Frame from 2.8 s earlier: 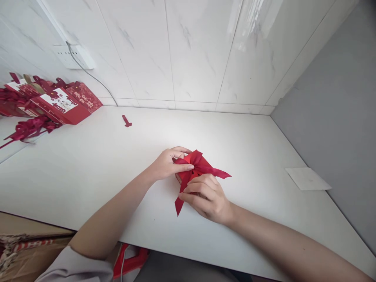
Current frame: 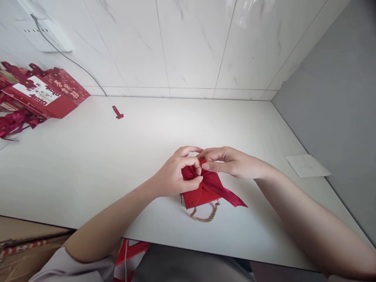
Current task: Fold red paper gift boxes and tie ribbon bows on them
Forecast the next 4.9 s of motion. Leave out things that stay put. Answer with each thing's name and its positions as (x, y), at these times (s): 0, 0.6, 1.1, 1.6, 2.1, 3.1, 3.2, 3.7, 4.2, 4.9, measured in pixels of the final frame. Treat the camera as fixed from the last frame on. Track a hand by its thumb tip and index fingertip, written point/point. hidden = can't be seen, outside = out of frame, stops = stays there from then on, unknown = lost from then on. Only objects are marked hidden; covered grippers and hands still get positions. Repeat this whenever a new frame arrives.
small red gift box with ribbon bow and rope handles: (200, 185) (200, 184) (199, 183) (199, 183) (199, 182) (199, 179) (199, 179) (199, 178) (200, 177) (202, 181)
left hand: (200, 179)/(200, 179) (199, 178)/(198, 178) (198, 179)/(198, 179) (188, 166)/(188, 165) (192, 167)/(183, 172) (193, 160)/(180, 169) (194, 160)/(180, 170) (195, 161)/(180, 169) (194, 160)/(179, 169) (195, 163)/(182, 174)
right hand: (204, 168)/(208, 177) (205, 162)/(209, 174) (206, 165)/(219, 173) (210, 147)/(210, 162) (206, 185)/(220, 187) (211, 172)/(221, 181) (210, 174)/(224, 182) (208, 180)/(225, 190) (218, 186)/(238, 196) (243, 200)/(259, 203)

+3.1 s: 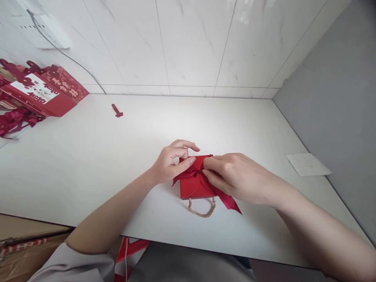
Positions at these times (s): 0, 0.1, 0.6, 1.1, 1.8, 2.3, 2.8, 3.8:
left hand: (193, 159)/(179, 168) (193, 159)/(179, 168) (195, 160)/(179, 168) (193, 159)/(178, 168) (194, 162)/(181, 173) (193, 164)/(180, 174) (194, 167)/(183, 177) (193, 163)/(177, 174)
right hand: (210, 171)/(221, 180) (209, 173)/(224, 181) (207, 178)/(224, 189) (217, 185)/(237, 195) (242, 199)/(258, 202) (217, 155)/(212, 159) (210, 168)/(220, 177) (211, 170)/(224, 175)

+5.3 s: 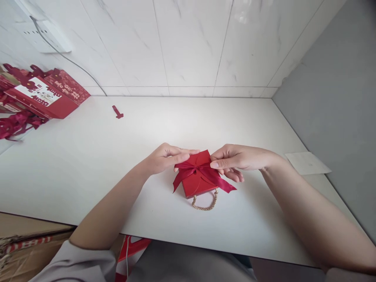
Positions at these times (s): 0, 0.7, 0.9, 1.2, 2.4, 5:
small red gift box with ribbon bow and rope handles: (199, 174) (206, 173) (206, 173) (202, 171) (197, 174) (193, 173)
left hand: (191, 158)/(183, 172) (207, 166)/(202, 167) (205, 166)/(203, 167) (198, 164)/(198, 163) (196, 170)/(196, 171) (179, 153)/(174, 168)
right hand: (211, 167)/(225, 174) (205, 146)/(206, 166) (208, 144)/(205, 164) (207, 148)/(196, 162) (205, 153)/(205, 166) (211, 160)/(211, 175)

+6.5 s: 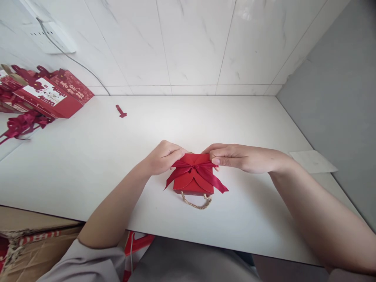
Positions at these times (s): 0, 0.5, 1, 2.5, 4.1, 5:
small red gift box with ribbon bow and rope handles: (194, 174) (200, 173) (200, 172) (198, 145) (199, 143) (193, 140)
left hand: (183, 153)/(182, 168) (193, 161)/(179, 167) (190, 152)/(184, 168) (192, 163)/(189, 132) (193, 160)/(186, 126) (183, 144)/(186, 128)
right hand: (215, 161)/(212, 175) (215, 150)/(206, 163) (214, 148)/(206, 163) (223, 151)/(235, 160) unknown

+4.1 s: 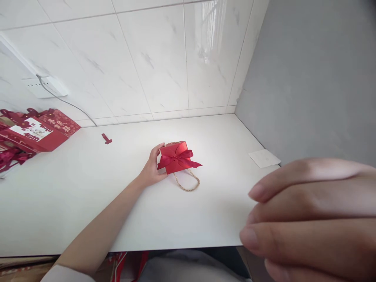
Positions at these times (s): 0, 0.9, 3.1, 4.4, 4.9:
small red gift box with ribbon bow and rope handles: (176, 157) (171, 156) (168, 140) stops
left hand: (173, 173)/(164, 145) (162, 160)/(165, 147) (157, 137)/(164, 134) unknown

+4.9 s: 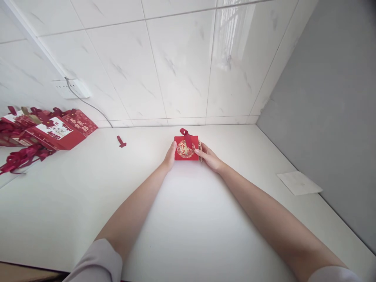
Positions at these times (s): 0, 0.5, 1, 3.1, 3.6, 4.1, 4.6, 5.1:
right hand: (195, 149)/(192, 139) (196, 149)/(192, 140) (195, 149)/(192, 140) (194, 149)/(192, 139) (196, 150)/(194, 138) (195, 150)/(196, 138) (201, 143)/(195, 139) (197, 147)/(195, 139)

